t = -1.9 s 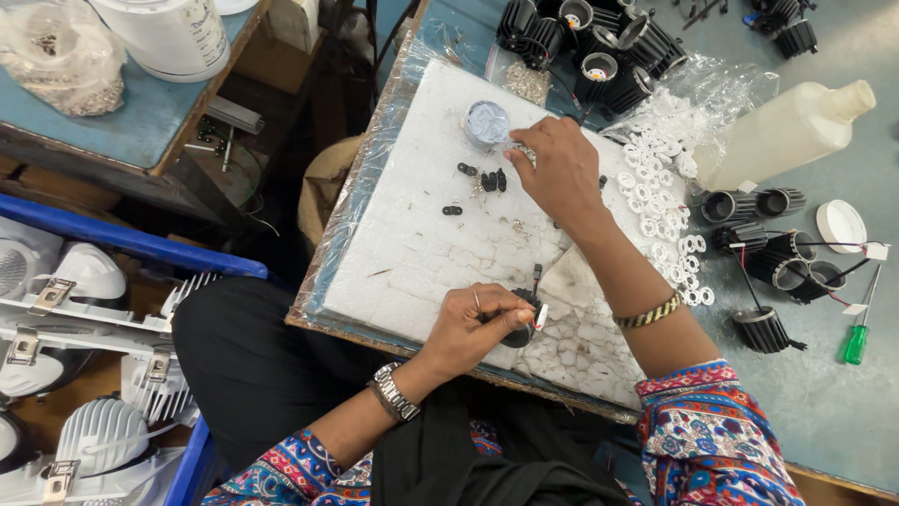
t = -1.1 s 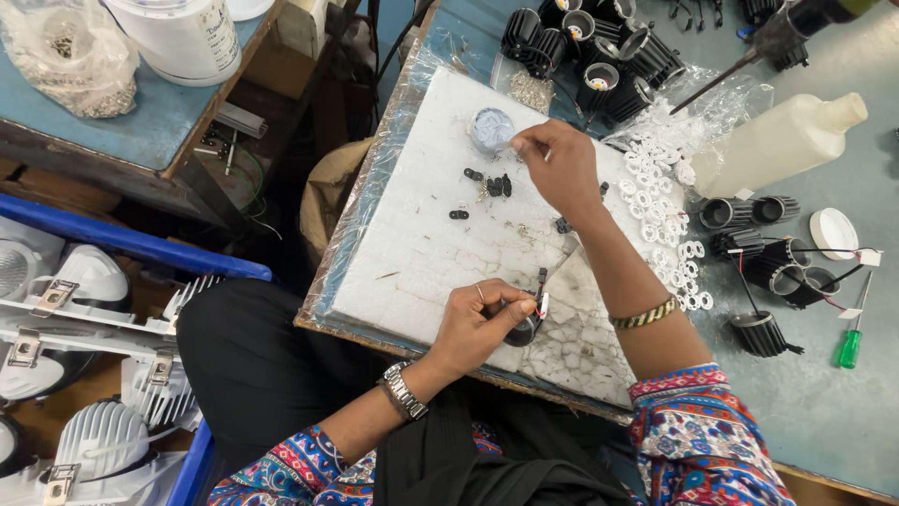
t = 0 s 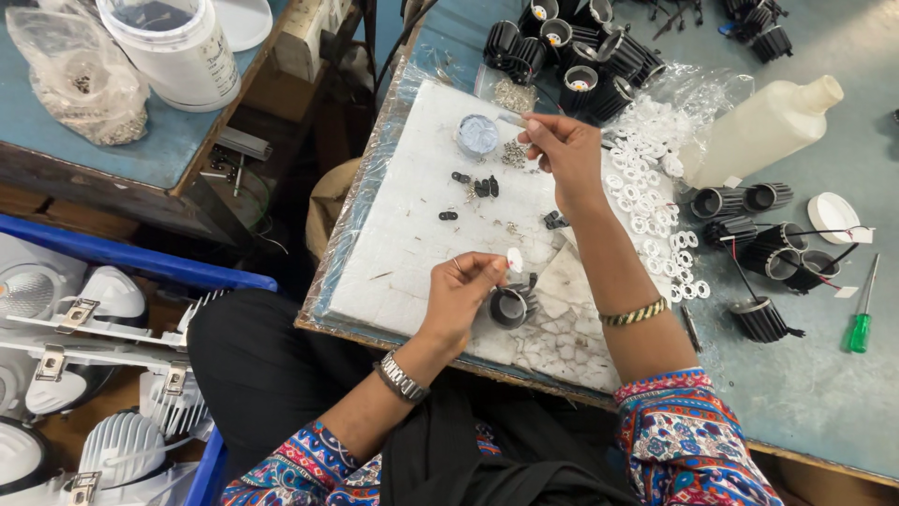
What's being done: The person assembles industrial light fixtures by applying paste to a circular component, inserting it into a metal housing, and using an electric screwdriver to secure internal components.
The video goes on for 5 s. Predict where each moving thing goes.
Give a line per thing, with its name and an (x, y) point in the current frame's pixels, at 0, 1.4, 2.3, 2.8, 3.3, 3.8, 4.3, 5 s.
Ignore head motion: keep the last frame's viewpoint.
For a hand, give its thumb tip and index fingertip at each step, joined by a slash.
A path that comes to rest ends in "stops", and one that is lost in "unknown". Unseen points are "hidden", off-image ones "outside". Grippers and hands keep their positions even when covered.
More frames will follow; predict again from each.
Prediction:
white round LED module: (514, 260) (497, 254) stops
small paste spatula: (514, 121) (512, 256) (514, 253) (520, 250) (513, 254) (521, 241) stops
left hand: (499, 264)/(508, 265) (482, 258)/(489, 259) stops
right hand: (531, 124)/(524, 118) (523, 265)/(518, 251) (530, 262)/(528, 249) (543, 260)/(539, 248) (547, 265)/(528, 253) (552, 250)/(541, 240) (551, 250)/(542, 241) (547, 256)/(539, 248)

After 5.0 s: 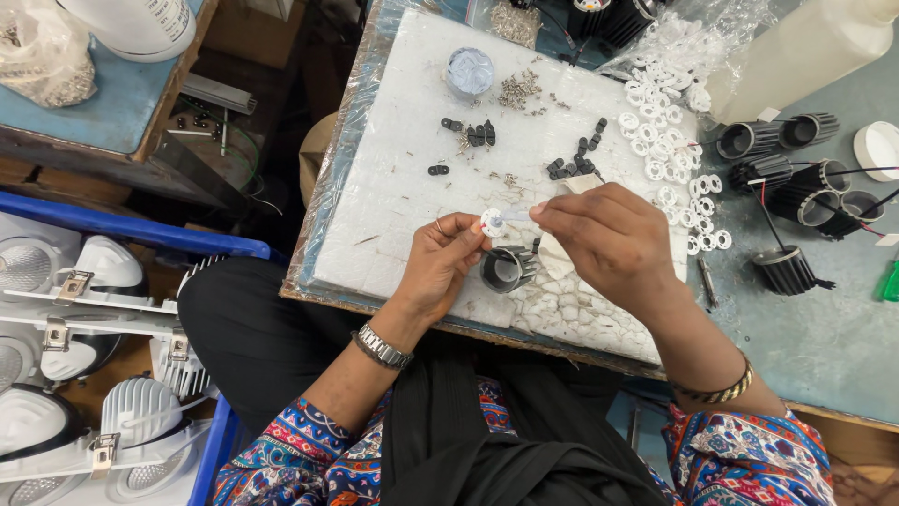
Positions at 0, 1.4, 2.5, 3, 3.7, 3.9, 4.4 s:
white round LED module: (493, 222) (491, 224) (499, 227) (503, 227) (480, 215) (494, 219) (558, 243)
small paste spatula: (518, 214) (513, 228) (529, 75) (496, 84) (483, 95) stops
left hand: (478, 227)/(487, 227) (476, 227)/(485, 226) (484, 231)/(493, 233) (489, 232)/(498, 233) (468, 221)/(475, 218) (480, 220)/(486, 217) (541, 239)/(540, 235)
right hand: (549, 221)/(538, 214) (551, 240)/(530, 226) (547, 85)/(546, 75) (507, 98)/(503, 91) (503, 294)/(537, 218) (490, 280)/(523, 209) (514, 307)/(577, 211)

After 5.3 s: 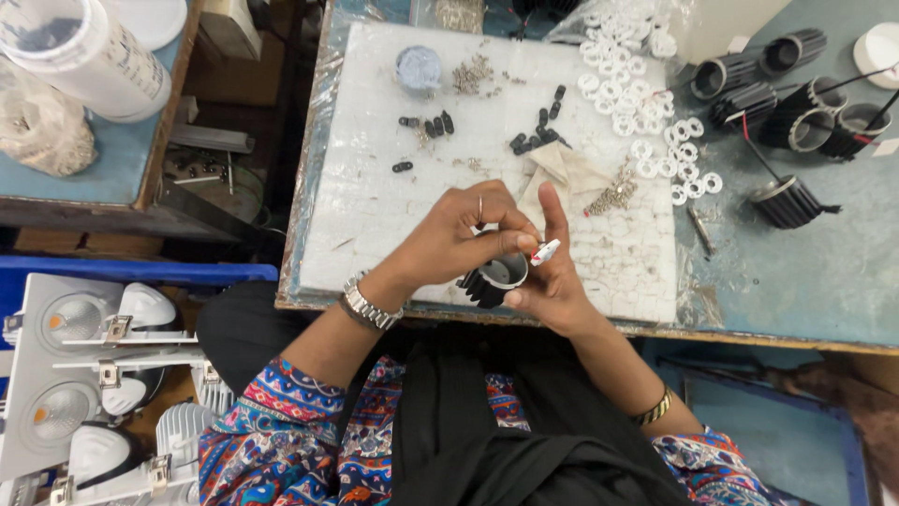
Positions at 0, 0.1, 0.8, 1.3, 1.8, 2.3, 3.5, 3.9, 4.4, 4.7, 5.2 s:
white round LED module: (545, 252) (542, 249) (544, 281) (558, 354) (548, 338) (544, 330) (526, 312) (520, 258) (545, 228) (563, 232) (531, 205)
black finned metal housing: (496, 275) (493, 273) (529, 268) (508, 280) (494, 276) (499, 263) (506, 258) (499, 228) (511, 200) (530, 208) (508, 225)
left hand: (528, 244)/(531, 238) (523, 243)/(526, 237) (525, 284)/(531, 285) (542, 353)/(551, 347) (524, 340)/(530, 334) (529, 338)/(536, 326) (494, 310)/(511, 303) (488, 271)/(503, 260) (524, 233)/(525, 224) (543, 243)/(538, 231) (514, 209)/(513, 211)
right hand: (506, 296)/(550, 189) (496, 290)/(548, 188) (532, 289)/(534, 218) (493, 259)/(502, 262) (482, 257)/(499, 257) (494, 235)/(506, 244) (502, 236)/(505, 232) (489, 202)/(501, 203) (504, 161)/(506, 166) (498, 162)/(498, 169) (526, 187)/(514, 159)

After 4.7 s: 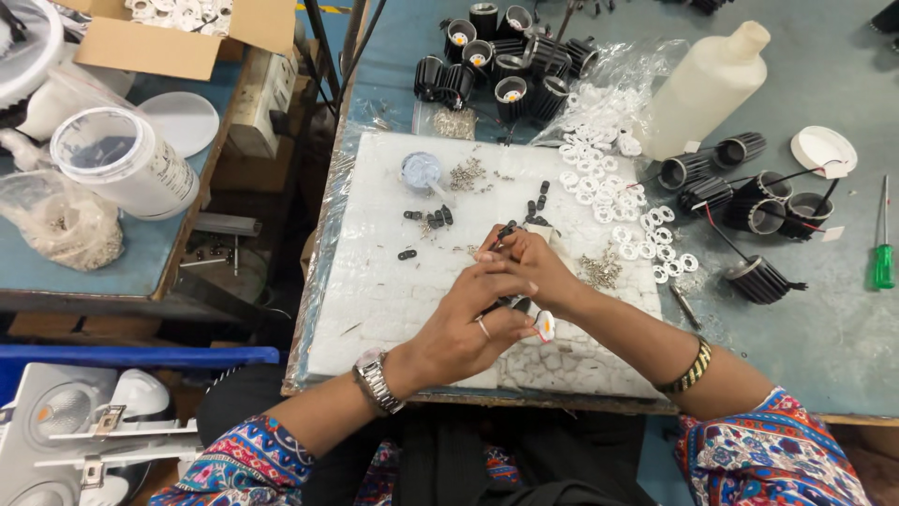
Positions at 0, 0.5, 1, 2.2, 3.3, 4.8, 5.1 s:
white round LED module: (545, 326) (514, 296) (510, 291) (509, 333) (501, 331) hidden hidden
black finned metal housing: (514, 299) (495, 312) (505, 313) (511, 335) (504, 328) (595, 319) (582, 317)
left hand: (528, 335)/(522, 326) (499, 300)/(498, 301) (499, 290)/(493, 295) (486, 327)/(493, 314) (499, 326)/(486, 314) (521, 332)/(529, 313) (488, 322)/(494, 311)
right hand: (484, 256)/(483, 261) (510, 275)/(497, 249) (488, 329)/(538, 251) (495, 354)/(541, 276) (499, 349)/(504, 326) (617, 346)/(607, 323) (594, 343)/(596, 323)

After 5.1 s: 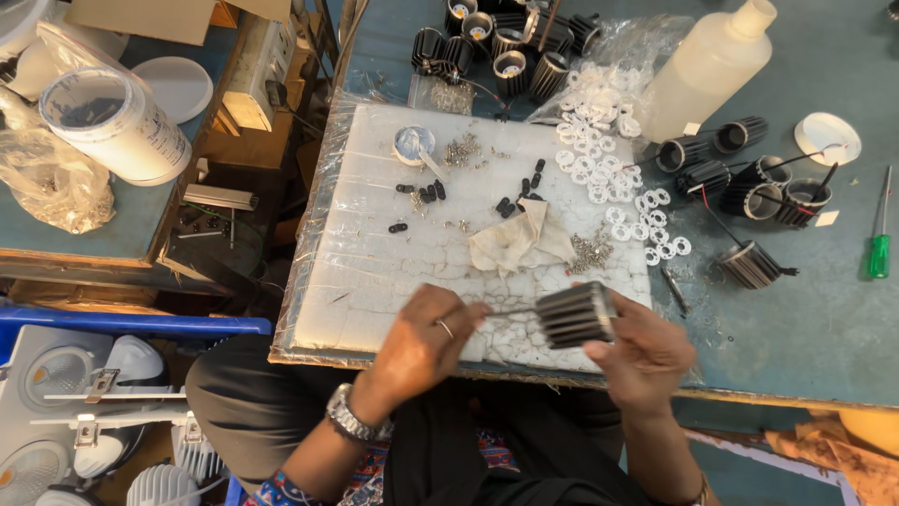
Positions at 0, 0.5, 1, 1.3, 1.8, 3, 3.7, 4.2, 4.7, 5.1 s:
black finned metal housing: (576, 316) (480, 319) (483, 322) (484, 327) (479, 326) (481, 338) (479, 323) stops
green electric screwdriver: hidden hidden hidden hidden hidden hidden (576, 110) (646, 160) (693, 178) (688, 191)
left hand: (480, 320)/(486, 309) (421, 309)/(438, 293) (479, 376)/(477, 340) (474, 380)/(468, 339) (480, 385)/(468, 339) (489, 368)/(472, 345) (496, 349)/(473, 335) stops
right hand: (587, 344)/(590, 323) (471, 345)/(483, 323) (471, 353)/(503, 321) (471, 360)/(504, 320) (471, 359)/(503, 319) (629, 42)/outside (680, 77)/(640, 65) (757, 154)/(648, 126) (801, 204)/(673, 160) (782, 219)/(675, 154)

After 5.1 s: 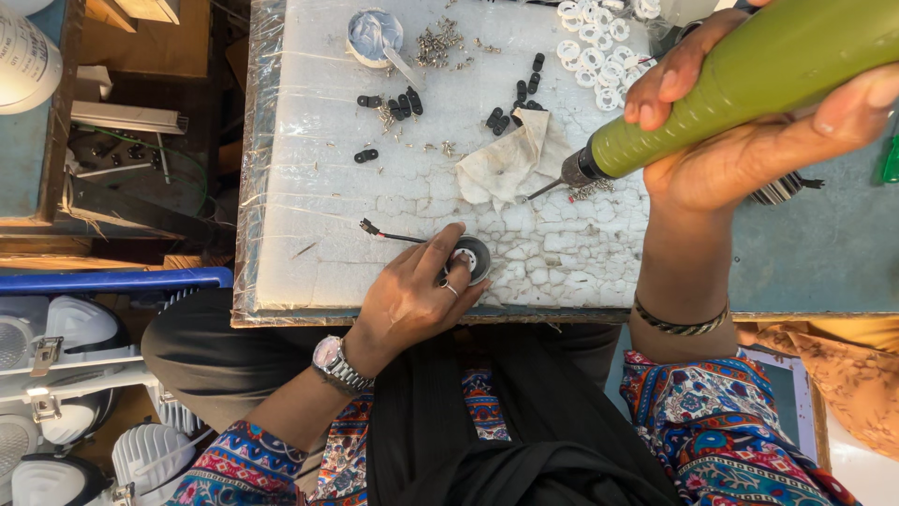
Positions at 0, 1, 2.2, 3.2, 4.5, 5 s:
green electric screwdriver: (744, 82) (746, 119) (705, 151) (669, 222) (660, 218) (657, 190)
left hand: (480, 283)/(456, 266) (485, 232)/(475, 207) (483, 234)/(481, 226) (466, 295)/(459, 266) (458, 283)/(437, 279) (462, 280)/(455, 261)
right hand: (876, 120)/(732, 26) outside/(758, 100) (867, 150)/(760, 124) (782, 219)/(733, 198) (818, 276)/(688, 203) (822, 271)/(642, 162)

